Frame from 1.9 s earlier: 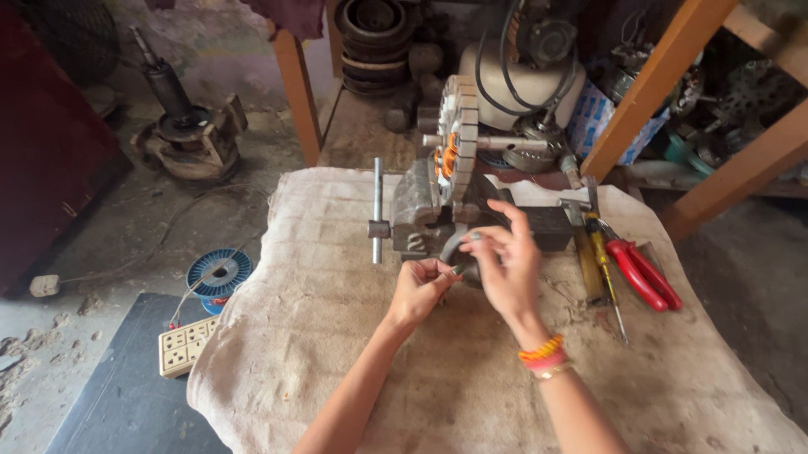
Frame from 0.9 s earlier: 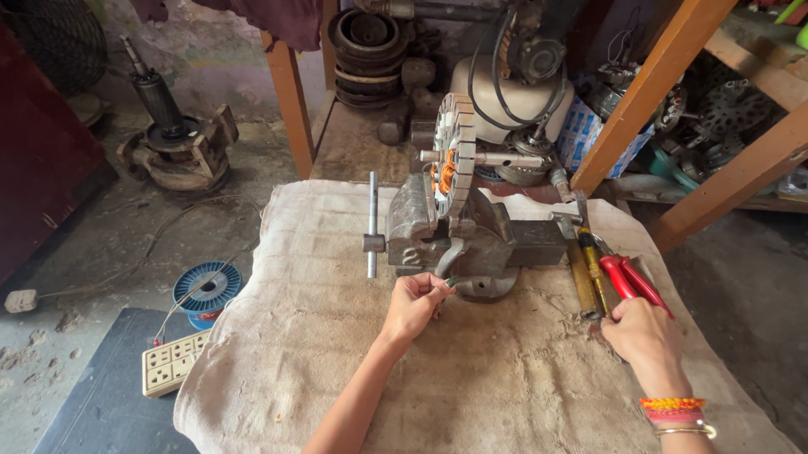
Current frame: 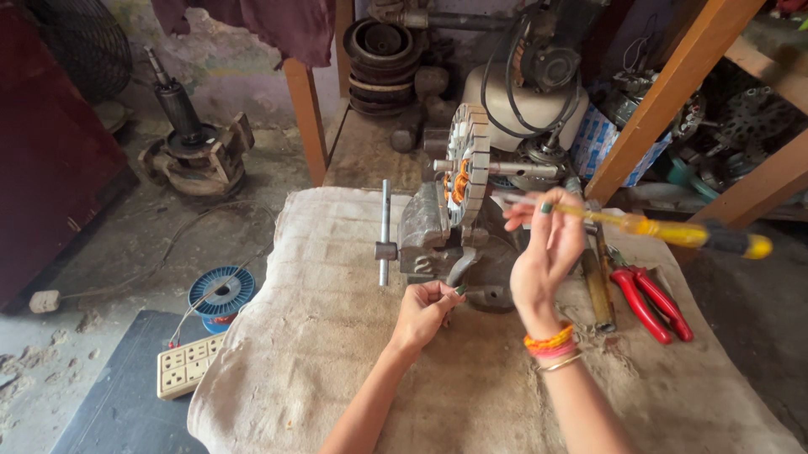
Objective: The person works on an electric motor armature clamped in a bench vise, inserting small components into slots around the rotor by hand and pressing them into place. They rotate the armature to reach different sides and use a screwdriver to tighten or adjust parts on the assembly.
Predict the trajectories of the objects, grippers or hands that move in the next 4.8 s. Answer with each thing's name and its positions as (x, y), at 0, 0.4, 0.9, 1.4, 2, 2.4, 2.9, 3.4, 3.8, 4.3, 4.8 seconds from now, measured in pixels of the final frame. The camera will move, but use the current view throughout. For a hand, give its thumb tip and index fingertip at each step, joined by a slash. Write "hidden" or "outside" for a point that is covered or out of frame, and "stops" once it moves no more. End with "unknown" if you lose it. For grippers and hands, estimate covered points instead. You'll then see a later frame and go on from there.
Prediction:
yellow-handled screwdriver with black tape: (638, 226) (579, 290) (555, 298) (559, 301) (565, 298) (568, 299) (591, 249) (604, 233) (620, 234) (633, 239) (583, 315)
thin copper winding wire: (457, 288) (448, 289) (440, 290) (443, 289) (445, 290) (447, 289) (450, 289) (451, 288) hidden hidden hidden
left hand: (460, 292)/(459, 302) (450, 296)/(450, 304) (445, 296)/(444, 306) (446, 296)/(446, 306) (449, 296)/(447, 305) (449, 296)/(448, 305) (452, 292)/(453, 303) (452, 289)/(453, 300) (430, 244)/(427, 238) (434, 173)/(431, 125) (456, 185)/(443, 134)
right hand: (543, 203)/(536, 200) (496, 245)/(497, 236) (484, 246)/(484, 232) (494, 242)/(496, 227) (488, 243)/(488, 231) (490, 242)/(488, 230) (504, 221)/(497, 212) (521, 215)/(510, 211) (533, 217)/(521, 217) (602, 288)/(611, 293) (587, 259)/(603, 262)

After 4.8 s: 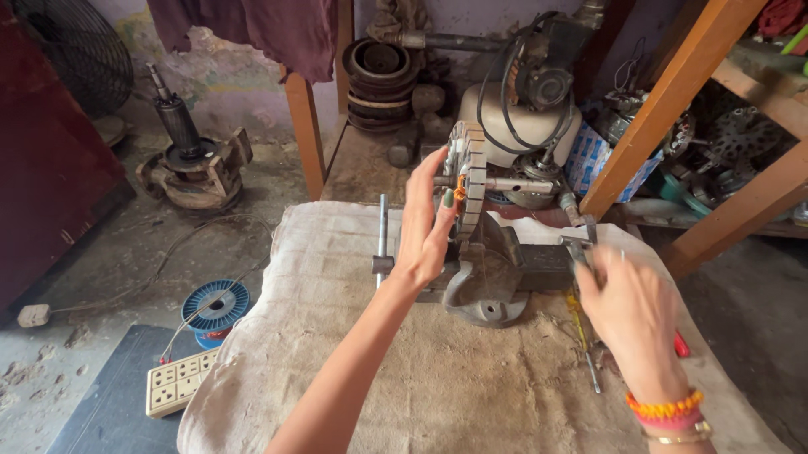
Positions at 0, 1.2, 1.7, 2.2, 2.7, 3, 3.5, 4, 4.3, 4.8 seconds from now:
left hand: (453, 199)/(440, 149) (439, 210)/(442, 164) (434, 211)/(441, 163) (431, 210)/(439, 163) (433, 221)/(440, 163) (439, 230)/(438, 163) (445, 220)/(433, 164) (448, 219)/(435, 164) (447, 221)/(434, 164) (447, 228)/(434, 163)
right hand: (583, 274)/(599, 277) (470, 217)/(486, 167) stops

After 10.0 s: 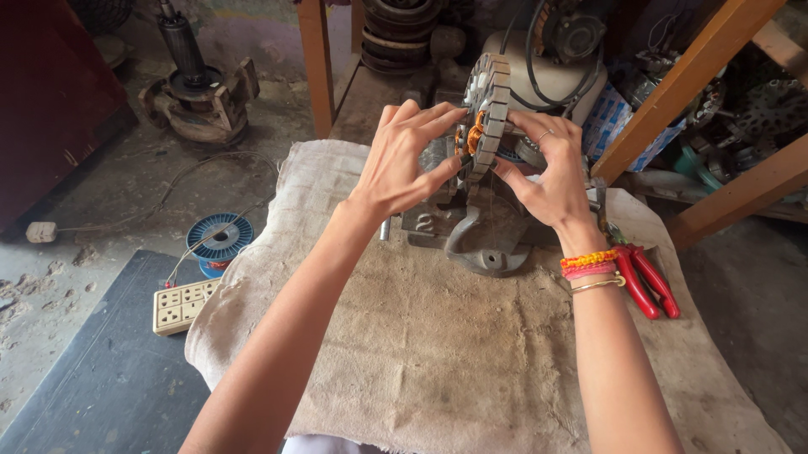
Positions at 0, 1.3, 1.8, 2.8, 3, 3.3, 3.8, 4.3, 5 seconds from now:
left hand: (457, 163)/(456, 102) (445, 178)/(451, 105) (441, 173)/(451, 106) (446, 171)/(453, 108) (446, 171)/(453, 108) (446, 172)/(454, 109) (447, 171)/(454, 110) (445, 172)/(453, 108) (444, 164)/(448, 108)

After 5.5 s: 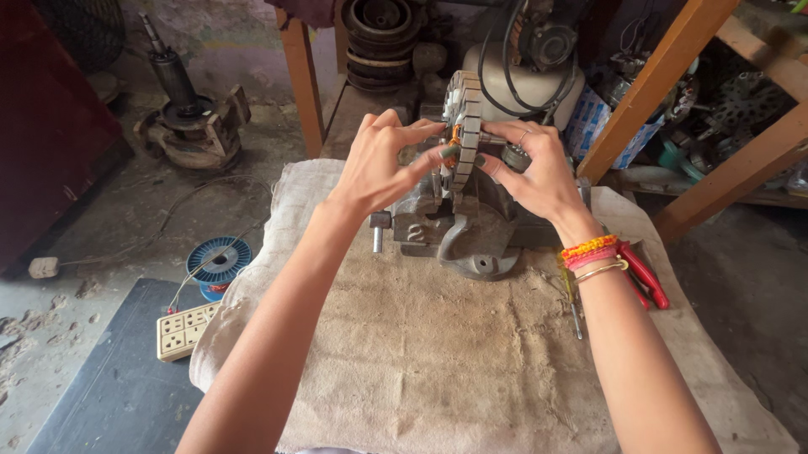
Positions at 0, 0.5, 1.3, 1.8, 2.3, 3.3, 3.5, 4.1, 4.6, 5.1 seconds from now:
yellow-handled screwdriver with black tape: (568, 280) (568, 280) (567, 264) (605, 198) (498, 213) (499, 230) (506, 228) (526, 230) (609, 259) (603, 268)
left hand: (442, 157)/(435, 123) (441, 146)/(438, 122) (443, 133)/(442, 120) (458, 138)/(441, 121) (457, 136)/(442, 122) (457, 143)/(440, 121) (454, 152)/(440, 121) (450, 153)/(440, 122) (446, 196)/(442, 121) (443, 173)/(443, 119)
right hand: (478, 165)/(482, 127) (524, 158)/(519, 115) (564, 276)/(578, 282) (597, 221)/(589, 218) (498, 236)/(487, 227) (498, 250)/(489, 244) (505, 246)/(496, 239) (519, 248)/(513, 239) (566, 236)/(547, 255) (557, 204)/(517, 201)

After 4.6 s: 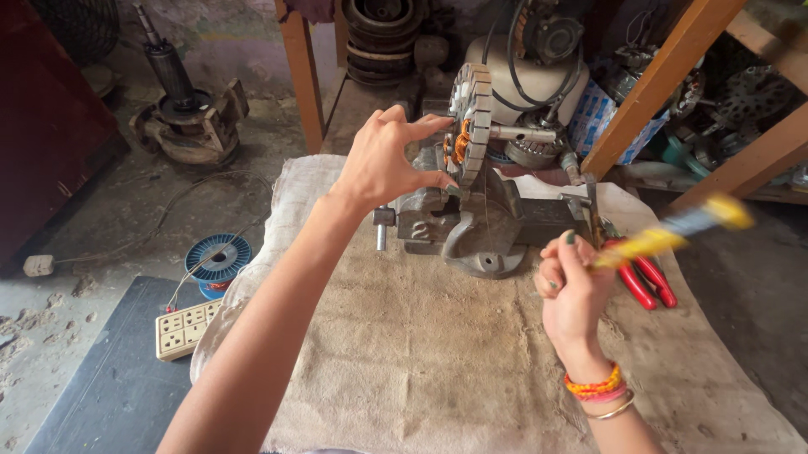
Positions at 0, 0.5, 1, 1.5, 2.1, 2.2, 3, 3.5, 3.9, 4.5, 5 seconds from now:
yellow-handled screwdriver with black tape: (615, 256) (610, 266) (561, 267) (561, 256) (515, 266) (536, 262) (554, 252) (556, 260) (558, 248) (583, 162) (591, 152)
left hand: (449, 192)/(446, 115) (446, 168)/(446, 114) (447, 161)/(447, 113) stops
right hand: (571, 233)/(552, 252) (564, 201)/(522, 198) (514, 195)/(493, 189) (511, 184)/(489, 181) (490, 191)/(478, 180) (503, 186)/(481, 178) (515, 181)/(485, 178) (515, 192)/(488, 191) (512, 183)/(484, 184) (525, 124)/(491, 161) (535, 117)/(500, 163)

